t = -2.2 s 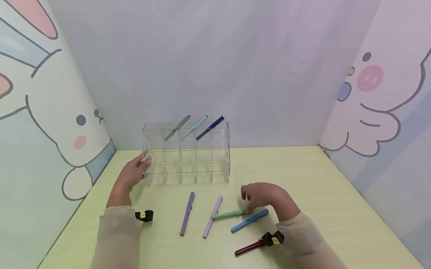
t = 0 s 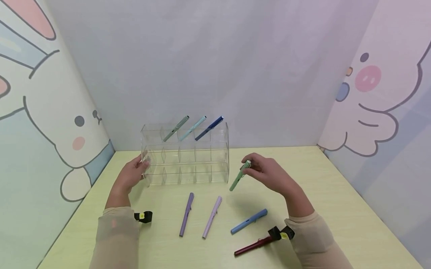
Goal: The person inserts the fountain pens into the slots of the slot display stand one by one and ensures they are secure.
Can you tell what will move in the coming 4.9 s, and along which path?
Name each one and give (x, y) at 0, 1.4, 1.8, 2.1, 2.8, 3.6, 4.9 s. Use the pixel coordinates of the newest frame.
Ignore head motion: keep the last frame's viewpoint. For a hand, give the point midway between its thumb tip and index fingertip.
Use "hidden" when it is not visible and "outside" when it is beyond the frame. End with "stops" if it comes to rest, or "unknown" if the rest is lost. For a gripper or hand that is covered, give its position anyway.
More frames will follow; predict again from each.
light green fountain pen: (240, 176) (237, 161) (232, 162) (223, 159) (195, 138) (180, 149) (177, 150)
right hand: (243, 171) (245, 156) (241, 158) (231, 154) (203, 129) (188, 141) (184, 145)

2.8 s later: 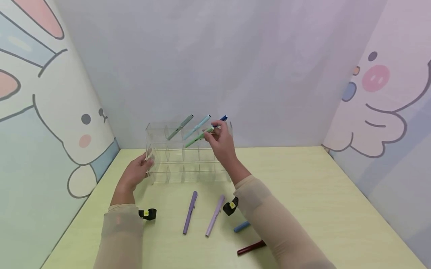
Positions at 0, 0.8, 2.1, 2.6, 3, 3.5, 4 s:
light green fountain pen: (199, 137) (184, 147) (181, 149) stops
right hand: (207, 128) (192, 139) (188, 144) (198, 136) (218, 140) (234, 152) (239, 155)

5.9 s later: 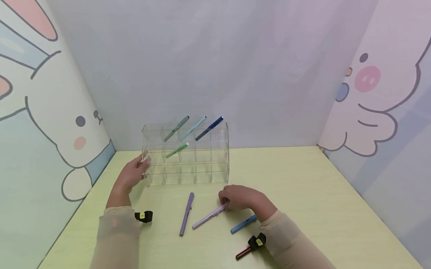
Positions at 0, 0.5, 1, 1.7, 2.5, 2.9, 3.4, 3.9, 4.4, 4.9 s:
pale lilac fountain pen: (210, 217) (213, 206) (218, 198) (222, 185) (224, 166) (227, 157) (228, 153) (212, 141) (203, 144) (196, 148)
right hand: (225, 210) (226, 201) (224, 193) (225, 176) (233, 159) (240, 153) (240, 150) (224, 136) (212, 137) (204, 142)

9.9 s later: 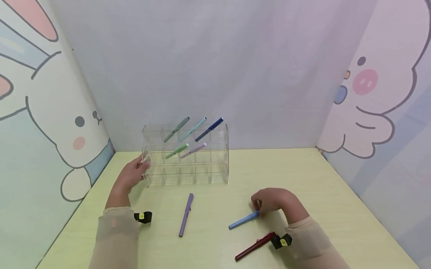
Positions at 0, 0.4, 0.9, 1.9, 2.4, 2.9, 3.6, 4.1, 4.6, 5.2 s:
sky blue fountain pen: (248, 218) (250, 208) (255, 192) (254, 167) (250, 166) (239, 146) (219, 143) (212, 148) stops
right hand: (261, 217) (260, 204) (259, 185) (264, 159) (261, 159) (251, 137) (229, 134) (221, 141) (220, 144) (219, 145)

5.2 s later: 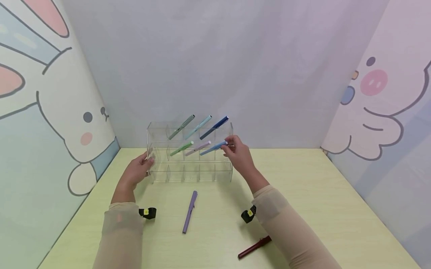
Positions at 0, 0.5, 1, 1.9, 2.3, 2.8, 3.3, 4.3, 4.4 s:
dark red fountain pen: (258, 245) (258, 245) (258, 245) (258, 245) (258, 245) (258, 244) (251, 232) (238, 194) (237, 191)
right hand: (223, 144) (228, 140) (249, 146) (267, 217) (272, 236) (275, 240) (268, 226) (252, 184) (251, 181)

